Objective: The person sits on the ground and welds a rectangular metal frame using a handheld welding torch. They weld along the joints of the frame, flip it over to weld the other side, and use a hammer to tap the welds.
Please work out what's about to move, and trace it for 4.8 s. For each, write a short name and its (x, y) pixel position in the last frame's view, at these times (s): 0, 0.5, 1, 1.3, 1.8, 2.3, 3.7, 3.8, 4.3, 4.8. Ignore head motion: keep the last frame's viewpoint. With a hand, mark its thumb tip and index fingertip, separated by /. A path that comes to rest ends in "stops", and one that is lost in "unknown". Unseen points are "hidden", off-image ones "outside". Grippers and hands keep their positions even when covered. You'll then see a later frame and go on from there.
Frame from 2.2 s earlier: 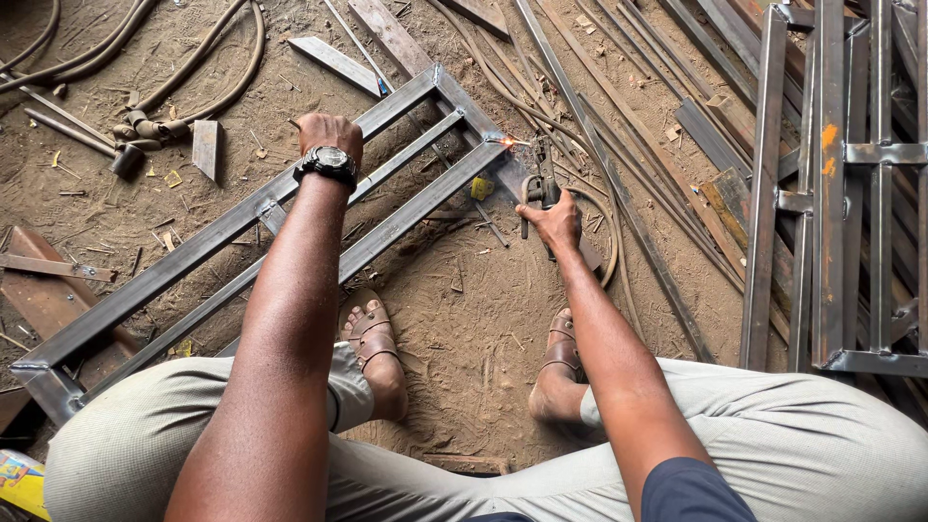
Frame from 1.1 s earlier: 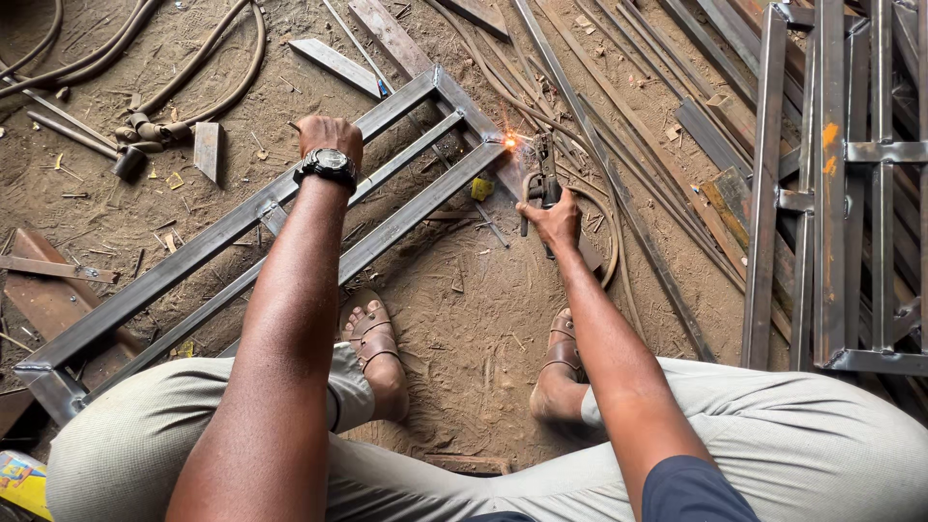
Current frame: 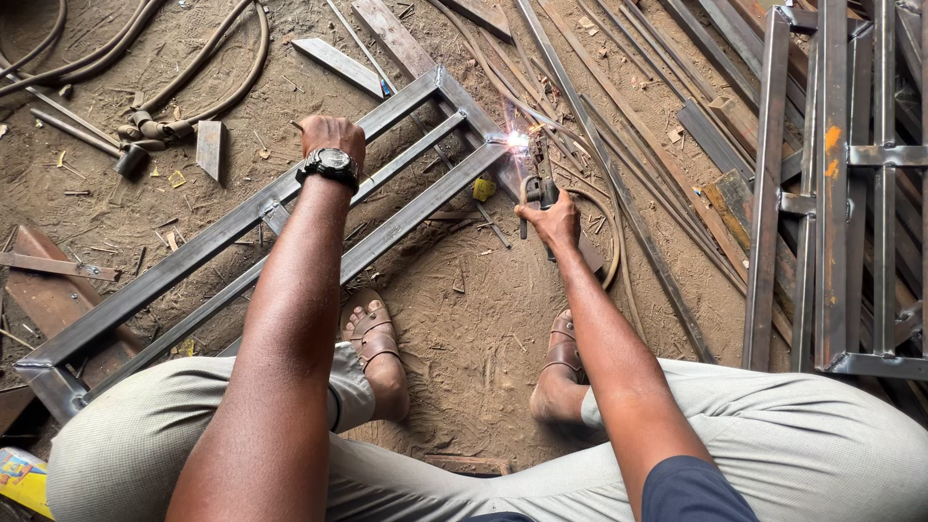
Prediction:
rectangular metal frame: (289, 241) (289, 239) (287, 241) (288, 238) (291, 238) (284, 246) (311, 232) (312, 230) (315, 230) (282, 196)
welding torch (electrode holder): (547, 188) (548, 190) (546, 189) (552, 186) (591, 174) (722, 118) (506, 281) stops
left hand: (351, 142)/(338, 151) (351, 140)/(341, 148) (351, 143)/(334, 152) (350, 145)/(330, 154) (367, 145)/(349, 151) (343, 112)/(343, 114) (277, 313)/(273, 306) (272, 310)/(270, 307) (269, 314)/(261, 304) (210, 293)/(182, 271)
right hand: (514, 201)/(545, 190) (512, 200)/(547, 188) (513, 204)/(549, 189) (521, 198)/(553, 189) (565, 185)/(579, 183) (713, 127)/(750, 110) (420, 241)/(425, 196) (407, 245)/(397, 190) (410, 233)/(395, 212) (392, 161)/(372, 139)

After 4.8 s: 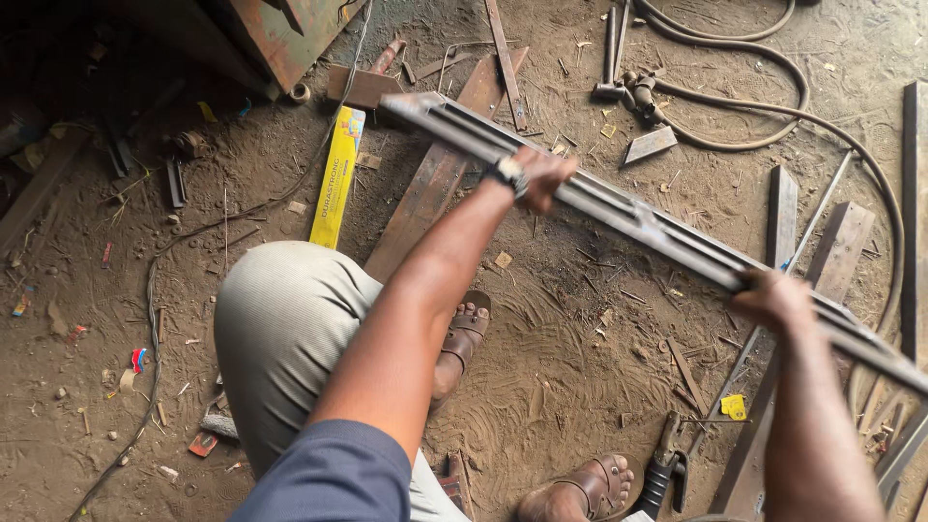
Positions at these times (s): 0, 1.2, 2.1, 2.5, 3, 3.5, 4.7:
rectangular metal frame: (645, 225) (667, 178) (651, 190) (603, 263) (611, 272) (611, 272) (592, 259)
thin spare welding rod: hidden (620, 100) (585, 75) (585, 145) (593, 162) (586, 172) (560, 169)
left hand: (541, 206)/(554, 179) (610, 69)/(594, 79) (585, 69)/(566, 67) (531, 174)/(549, 143) (553, 169)/(565, 143) (547, 172)/(559, 161) (549, 173)/(548, 152)
right hand: (719, 304)/(728, 276) (712, 240)/(767, 226) (732, 226)/(725, 219) (671, 319)/(674, 318) (676, 319)/(672, 310) (682, 323)/(669, 311) (613, 312)/(620, 282)

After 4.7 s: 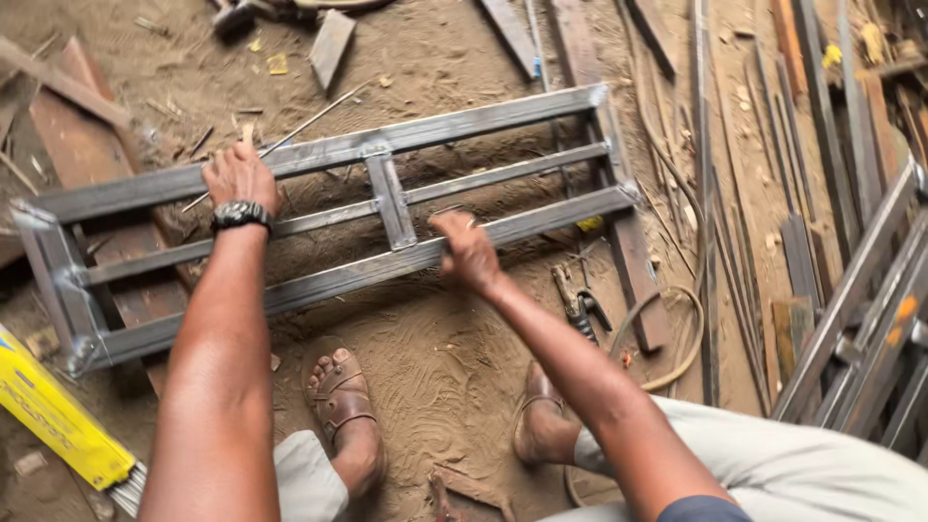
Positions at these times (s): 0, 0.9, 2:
thin spare welding rod: (276, 145) (392, 230) (353, 247)
left hand: (269, 159)/(244, 139) (380, 241)/(378, 236) (315, 257)/(311, 246)
right hand: (447, 238)/(427, 210) (563, 300)/(597, 286) (495, 258)/(502, 211)

